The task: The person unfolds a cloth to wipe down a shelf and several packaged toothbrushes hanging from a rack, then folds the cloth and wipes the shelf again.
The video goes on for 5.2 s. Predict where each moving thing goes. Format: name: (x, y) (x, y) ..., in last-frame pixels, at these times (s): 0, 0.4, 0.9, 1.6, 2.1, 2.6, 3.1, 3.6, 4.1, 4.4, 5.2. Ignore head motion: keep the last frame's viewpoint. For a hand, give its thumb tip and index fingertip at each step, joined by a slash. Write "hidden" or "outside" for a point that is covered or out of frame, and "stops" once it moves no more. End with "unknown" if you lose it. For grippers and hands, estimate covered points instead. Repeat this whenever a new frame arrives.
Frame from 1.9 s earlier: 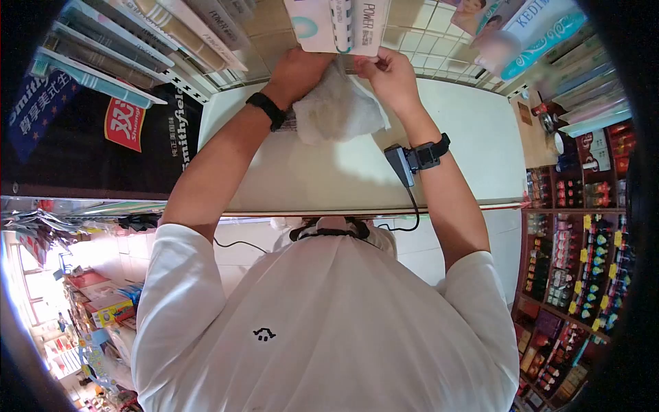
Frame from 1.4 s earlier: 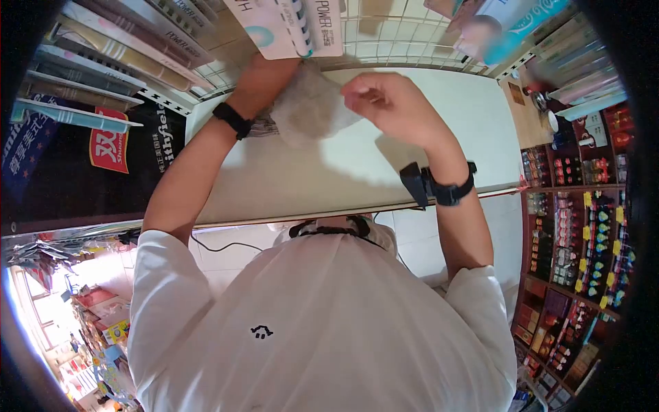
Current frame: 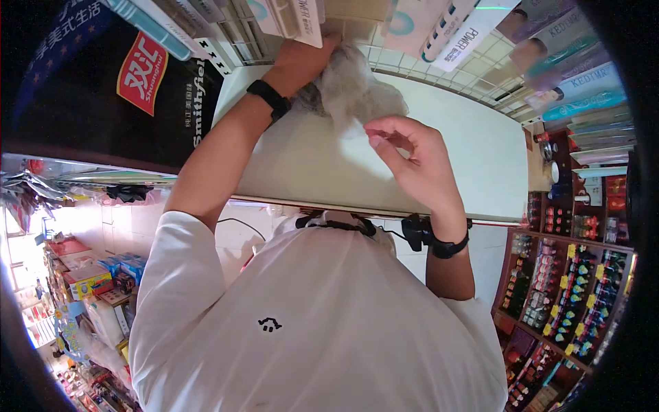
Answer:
light gray cleaning cloth: (352, 91) (351, 91) (326, 119) (354, 147) (421, 165) (486, 145) (468, 118) (468, 116) (470, 119) (464, 114) (469, 116)
left hand: (327, 47)/(330, 38) (315, 50)/(324, 38) (253, 102)/(267, 76) (219, 109)/(221, 81) (276, 145)/(278, 120) (325, 131)/(315, 112) (388, 85)/(410, 56) (405, 75)/(419, 56) (408, 70)/(414, 55) (393, 74)/(409, 58) (425, 68)/(417, 59)
right hand: (374, 140)/(371, 127) (401, 93)/(403, 77) (388, 123)/(393, 117) (488, 189)/(519, 156) (520, 178)/(519, 173) (539, 157)/(544, 172) (531, 117)/(533, 108) (523, 105)/(526, 98) (524, 108)/(527, 102) (530, 112)/(529, 102) (529, 111)/(527, 98)

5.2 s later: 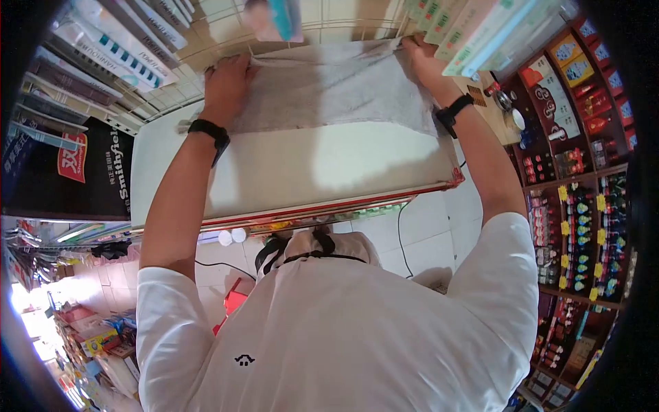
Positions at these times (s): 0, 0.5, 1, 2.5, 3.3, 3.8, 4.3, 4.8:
light gray cleaning cloth: (327, 88) (312, 96) (293, 90) (268, 99) (250, 96) (240, 98) (222, 104) (222, 103)
left hand: (253, 67)/(246, 63) (224, 88)/(225, 76) (221, 72)/(213, 68) (183, 97)/(181, 92) (172, 98)/(175, 92) (179, 90)/(180, 82) (157, 100)/(154, 95) (160, 99)/(159, 91)
right hand: (412, 52)/(404, 39) (385, 48)/(382, 41) (368, 47)/(367, 42) (341, 48)/(338, 45) (334, 56)/(336, 52) (341, 56)/(340, 54) (297, 52)/(298, 49) (300, 57)/(301, 51)

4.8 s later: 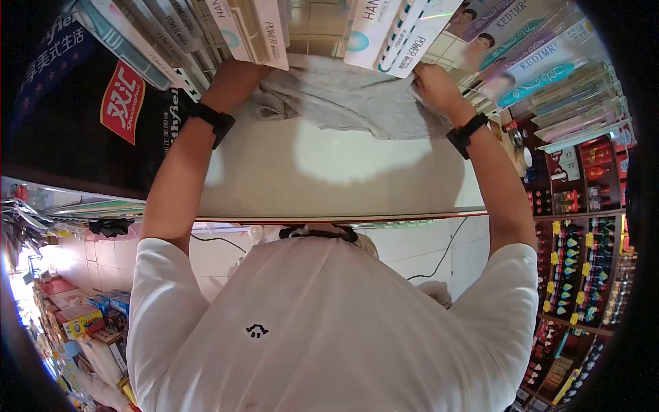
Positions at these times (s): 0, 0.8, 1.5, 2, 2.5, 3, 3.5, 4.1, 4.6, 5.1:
light gray cleaning cloth: (340, 99) (330, 99) (310, 99) (304, 101) (305, 97) (306, 103) (307, 104) (308, 104) (301, 98) (301, 103)
left hand: (269, 69)/(265, 60) (235, 75)/(244, 65) (241, 72)/(233, 65) (220, 76)/(220, 70) (212, 70)/(216, 59) (250, 74)/(253, 66) (252, 69)/(252, 66) (253, 71)/(252, 73) (269, 77)/(276, 67) (288, 61)/(292, 56)
right hand: (417, 81)/(417, 76) (429, 83)/(424, 68) (388, 79)/(379, 68) (395, 77)/(393, 72) (398, 79)/(393, 64) (371, 59)/(372, 42) (367, 68)/(369, 58) (362, 74)/(361, 70) (343, 66)/(339, 58) (322, 74)/(321, 68)

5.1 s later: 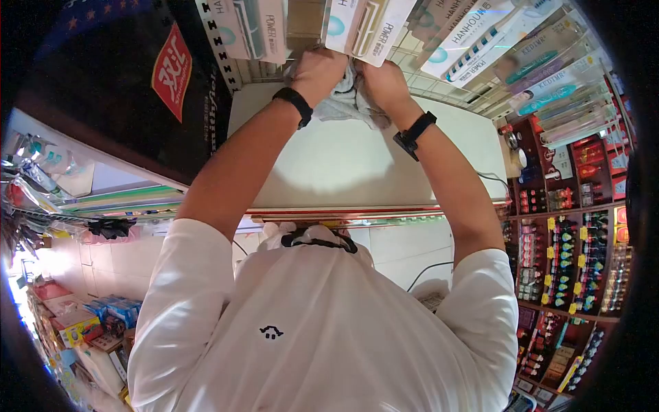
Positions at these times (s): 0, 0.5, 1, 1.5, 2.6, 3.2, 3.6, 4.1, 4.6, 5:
light gray cleaning cloth: (345, 100) (375, 107) (369, 141) (407, 138) (407, 159) (340, 144) (344, 140) (325, 118) (315, 116) (316, 113)
left hand: (335, 59)/(337, 55) (303, 86)/(301, 71) (293, 119)/(291, 97) (301, 123)/(307, 76) (363, 132)/(347, 94) (266, 144)/(242, 122) (251, 161)/(234, 133) (281, 103)/(272, 72) (286, 84)/(272, 67) (288, 94)/(279, 75)
right hand: (369, 74)/(366, 69) (444, 121)/(458, 89) (435, 162)/(431, 157) (489, 160)/(491, 148) (577, 233)/(569, 217) (408, 170)/(404, 132) (452, 138)/(454, 139) (369, 114)/(370, 88) (353, 100)/(354, 81) (348, 89)/(350, 85)

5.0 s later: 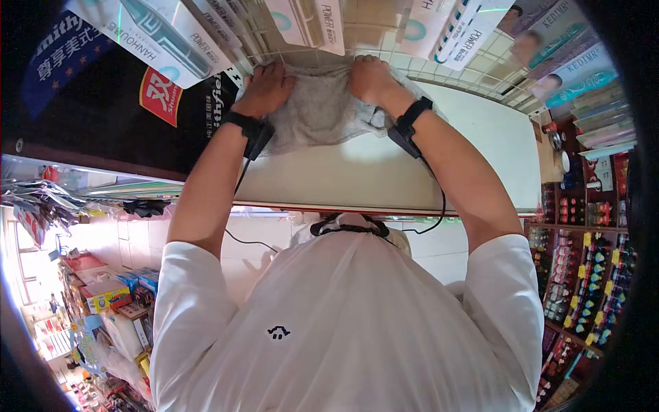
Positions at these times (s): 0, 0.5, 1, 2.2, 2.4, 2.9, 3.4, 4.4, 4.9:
light gray cleaning cloth: (324, 105) (326, 109) (329, 116) (332, 111) (335, 110) (383, 129) (419, 124) (432, 142) (423, 128)
left hand: (293, 87)/(285, 68) (292, 97)/(281, 79) (323, 88)/(309, 64) (317, 92)/(309, 70) (322, 87)/(311, 67) (367, 130)/(357, 106) (417, 95)/(408, 66) (424, 137)/(409, 115) (428, 98)/(412, 71)
right hand: (357, 79)/(361, 74) (362, 80)/(364, 76) (332, 82)/(328, 61) (324, 74)/(322, 62) (334, 80)/(330, 72) (418, 120)/(436, 89) (428, 91)/(427, 69) (457, 144)/(449, 116) (434, 106)/(438, 71)

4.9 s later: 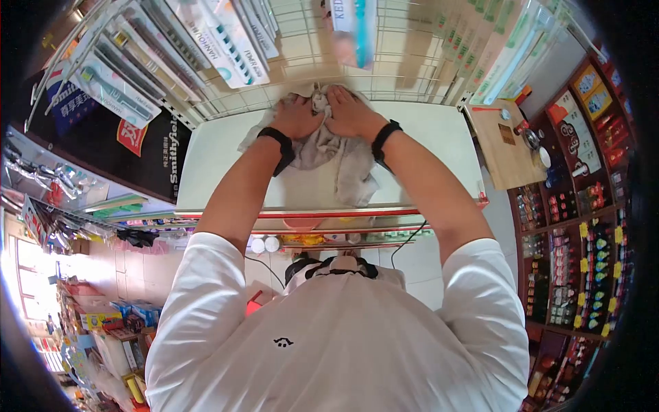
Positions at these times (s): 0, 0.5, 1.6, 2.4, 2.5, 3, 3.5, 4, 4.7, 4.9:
light gray cleaning cloth: (324, 141) (328, 141) (387, 133) (386, 126) (386, 128) (387, 128) (386, 128) (403, 126) (413, 129) (411, 131)
left hand: (322, 114)/(311, 95) (316, 129)/(308, 118) (385, 110)/(371, 90) (377, 115)/(366, 104) (376, 116)/(366, 105) (378, 112)/(369, 100) (379, 107)/(368, 93) (387, 118)/(385, 116) (413, 105)/(398, 96) (401, 110)/(392, 95)
right hand: (327, 119)/(332, 89) (340, 133)/(356, 102) (416, 118)/(422, 112) (407, 102)/(410, 101) (408, 100)/(410, 99) (411, 107)/(410, 100) (410, 100)/(409, 93) (438, 104)/(438, 102) (440, 112)/(436, 96) (442, 116)/(439, 101)

